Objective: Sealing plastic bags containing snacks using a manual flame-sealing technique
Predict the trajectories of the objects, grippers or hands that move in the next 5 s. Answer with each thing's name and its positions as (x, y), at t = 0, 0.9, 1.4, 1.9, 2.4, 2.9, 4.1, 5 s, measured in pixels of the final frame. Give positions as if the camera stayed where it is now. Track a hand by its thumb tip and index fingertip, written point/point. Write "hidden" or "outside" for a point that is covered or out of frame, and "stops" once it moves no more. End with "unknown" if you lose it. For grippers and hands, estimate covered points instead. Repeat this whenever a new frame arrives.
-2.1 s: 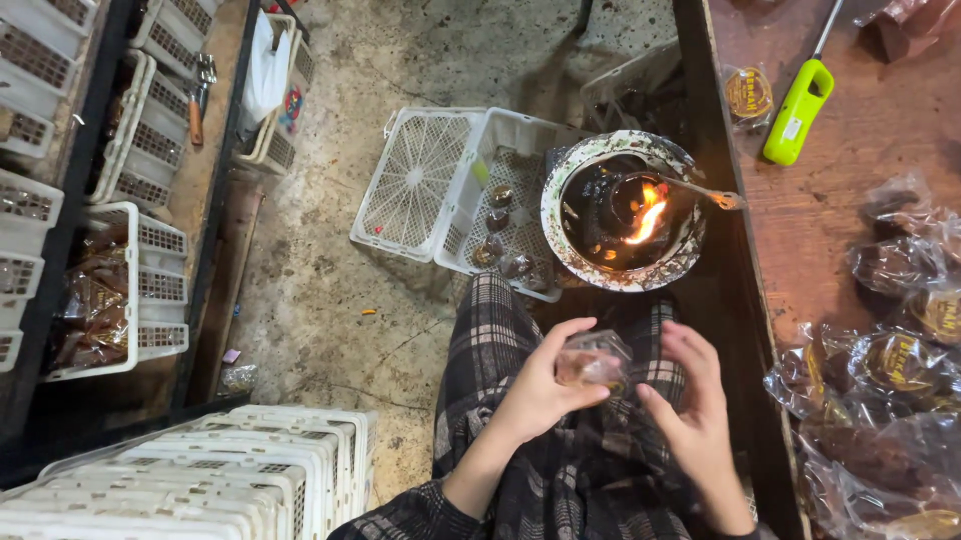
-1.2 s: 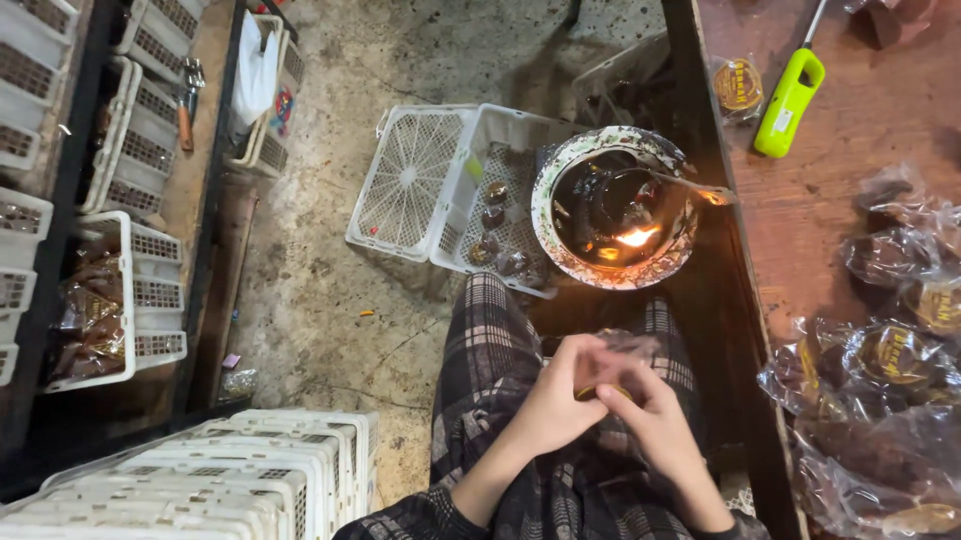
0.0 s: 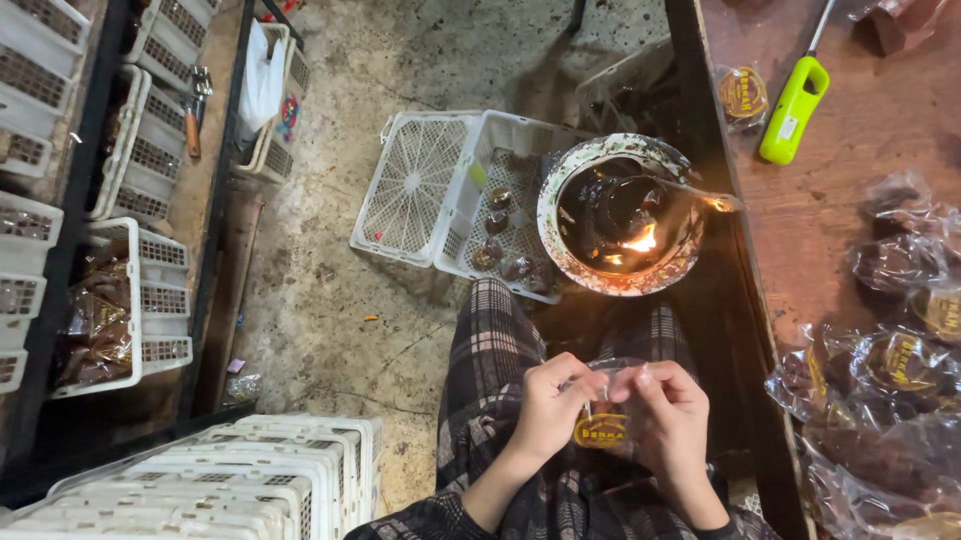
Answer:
round brown snack in clear bag: (604, 415) (606, 422) (599, 415) (594, 415) (596, 411) (594, 438) (638, 310) (613, 343)
left hand: (603, 381)/(596, 393) (611, 390)/(600, 399) (597, 385)/(590, 388) (588, 381)/(584, 383) (577, 363)/(583, 370) (603, 389)/(600, 394) (604, 380)/(606, 376) (598, 334)/(601, 319)
right hand: (641, 377)/(634, 385) (646, 380)/(621, 382) (630, 390)/(619, 394) (623, 390)/(618, 365) (627, 392)/(623, 384) (599, 396)/(579, 390) (631, 270)/(636, 288) (610, 357)/(613, 355)

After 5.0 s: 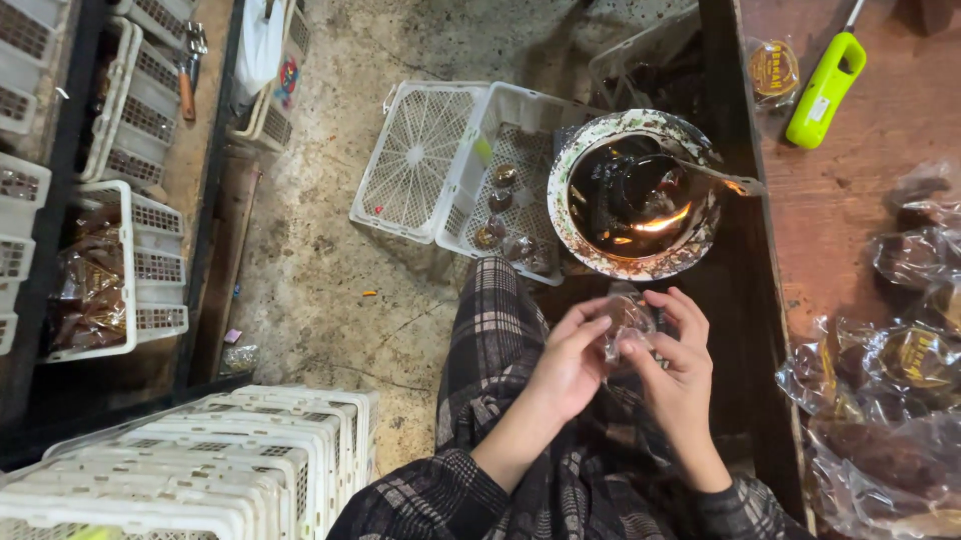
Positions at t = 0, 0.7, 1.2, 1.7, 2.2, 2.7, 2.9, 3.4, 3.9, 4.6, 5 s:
round brown snack in clear bag: (622, 327) (621, 364) (481, 273) (498, 242) (516, 209) (534, 175) stops
round brown snack in clear bag: (946, 305) (946, 305) (802, 325) (691, 341) (603, 354) (638, 357) (612, 382) (611, 372) (615, 371) (598, 379) (585, 403)
left hand: (607, 318)/(610, 303) (621, 388)/(621, 339) (472, 295)/(450, 260) (477, 305)/(469, 276) (605, 350)/(604, 339) (547, 330)/(557, 287) (615, 394)/(629, 365) (615, 372)/(614, 352) (597, 345)/(598, 356) (619, 377)/(616, 369) (593, 369)/(582, 364)
right hand: (619, 341)/(622, 339) (646, 321)/(656, 299) (920, 279)/(960, 281) unknown

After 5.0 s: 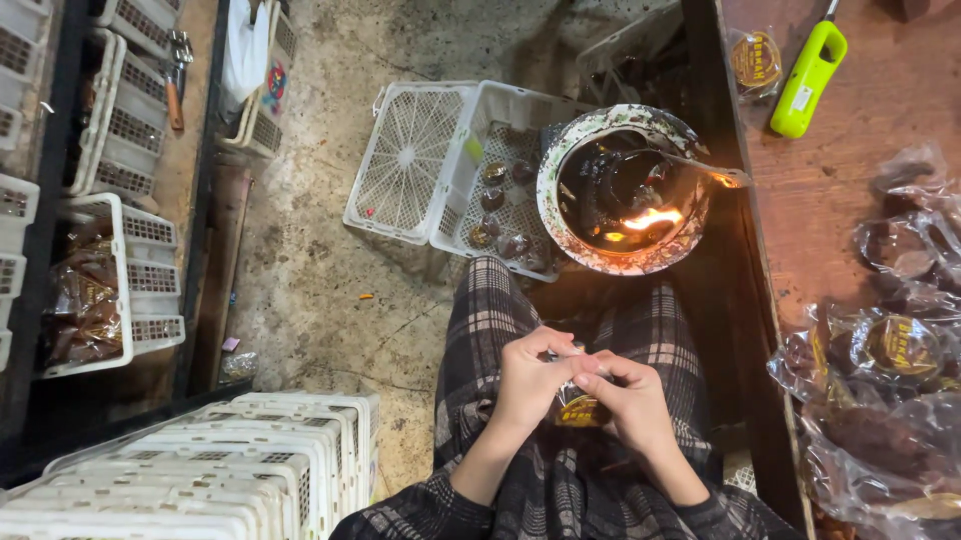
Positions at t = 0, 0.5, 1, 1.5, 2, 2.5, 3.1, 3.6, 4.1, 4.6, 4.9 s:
round brown snack in clear bag: (578, 399) (568, 393) (647, 285) (638, 286) (617, 348) (627, 336) (501, 280) (504, 235) (508, 183) stops
left hand: (585, 365)/(575, 360) (526, 332)/(507, 333) (475, 314)/(493, 340) (605, 363)/(623, 365) (600, 333)/(624, 315) (615, 375)/(606, 318) (495, 301)/(478, 272) (501, 298)/(494, 266) (589, 357)/(588, 353) (597, 357)/(597, 359) (583, 351)/(585, 350)
right hand: (581, 382)/(576, 376) (576, 370)/(576, 368) (657, 254)/(667, 261) (653, 256)/(656, 263) (619, 357)/(630, 362) (619, 339)/(661, 306) (866, 245)/(938, 209) unknown

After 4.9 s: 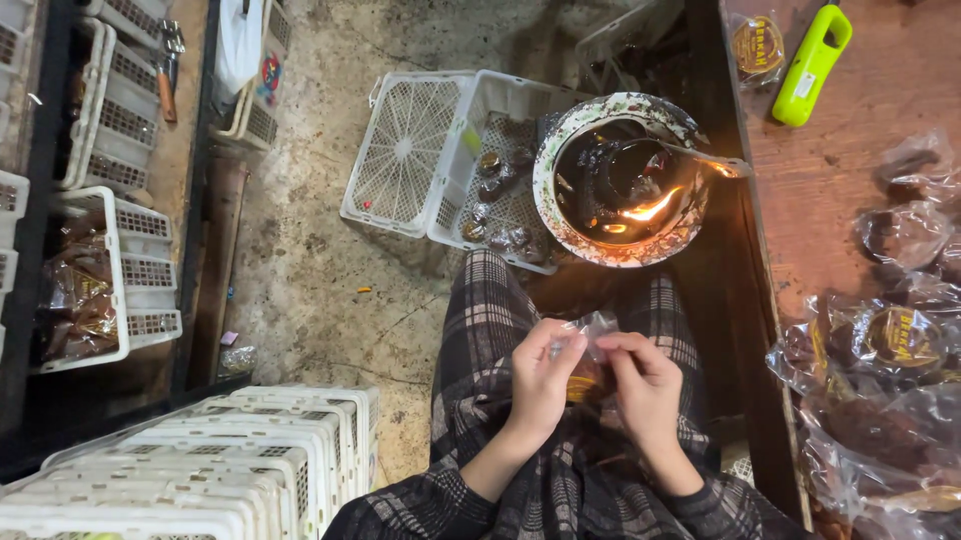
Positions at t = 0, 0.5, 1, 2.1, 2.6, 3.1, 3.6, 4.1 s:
round brown snack in clear bag: (586, 364) (572, 389) (643, 275) (619, 306) (613, 322) (483, 248) hidden hidden
round brown snack in clear bag: (902, 235) (902, 235) (902, 235) (902, 235) (902, 235) (908, 236) (883, 258) (859, 242)
left hand: (583, 345)/(586, 344) (571, 341)/(566, 336) (528, 303)/(516, 304) (619, 338)/(609, 283) (614, 353)/(616, 299) (490, 282)/(466, 242) (485, 287)/(480, 258) (541, 312)/(551, 288)
right hand: (616, 354)/(603, 347) (579, 367)/(575, 369) (651, 246)/(654, 254) (612, 315)/(640, 313) (629, 306)/(623, 298) (880, 232)/(934, 217) (857, 244)/(905, 229) (842, 244)/(869, 237)

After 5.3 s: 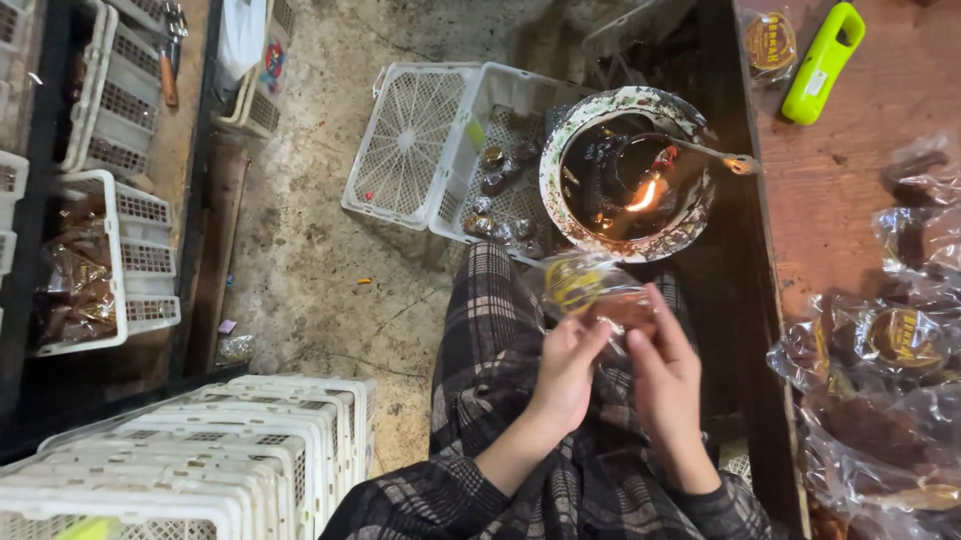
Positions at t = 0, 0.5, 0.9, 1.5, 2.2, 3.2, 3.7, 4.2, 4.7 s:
round brown snack in clear bag: (598, 300) (602, 306) (599, 306) (625, 303) (607, 392) (604, 347) (588, 347) (624, 317) (635, 275)
left hand: (601, 326)/(607, 301) (616, 342)/(601, 305) (614, 338)/(606, 308) (634, 347)/(633, 340) (606, 353)/(600, 352) (591, 333)/(591, 341) (610, 348)/(602, 345) (518, 269)/(501, 279) (599, 327)/(593, 295)
right hand: (632, 341)/(650, 291) (623, 351)/(646, 316) (608, 356)/(638, 302) (618, 340)/(626, 326) (612, 378)/(604, 373) (632, 346)/(647, 333) (596, 375)/(582, 346) (616, 287)/(625, 302) (642, 242)/(652, 256)

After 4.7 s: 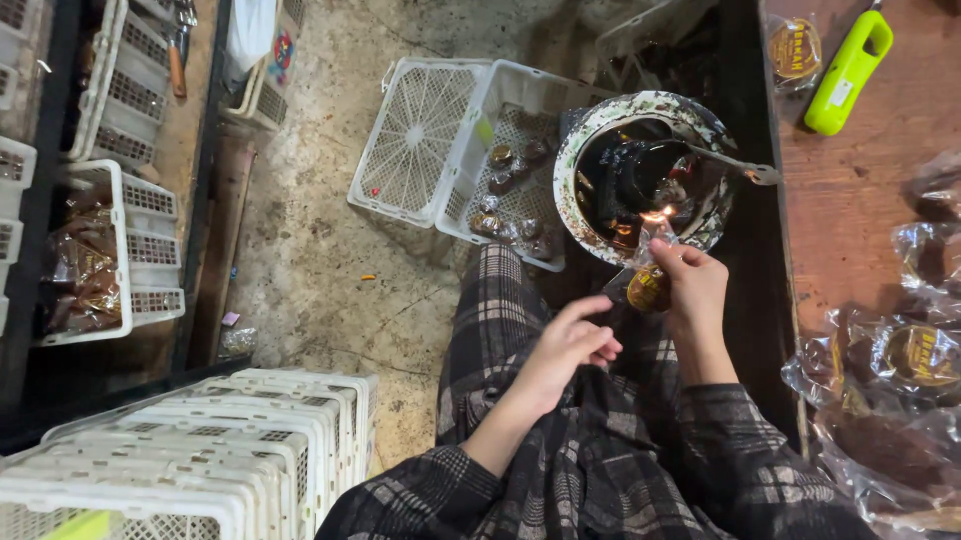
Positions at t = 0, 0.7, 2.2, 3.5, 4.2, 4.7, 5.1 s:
round brown snack in clear bag: (647, 279) (643, 301) hidden hidden hidden hidden hidden
round brown snack in clear bag: (935, 256) (935, 256) (949, 287) (605, 356) (597, 373) (641, 274) (639, 276)
left hand: (609, 330)/(603, 297) (623, 311)/(622, 266) (556, 307)/(555, 304) (585, 326)/(598, 318) (609, 326)/(602, 339) (598, 314)/(603, 313) (621, 348)/(624, 321)
right hand: (654, 245)/(664, 259) (635, 311)/(644, 326) (946, 286)/(953, 254) (635, 349)/(627, 347) (594, 375)/(578, 373) (653, 242)/(664, 250) (660, 242)/(666, 251)

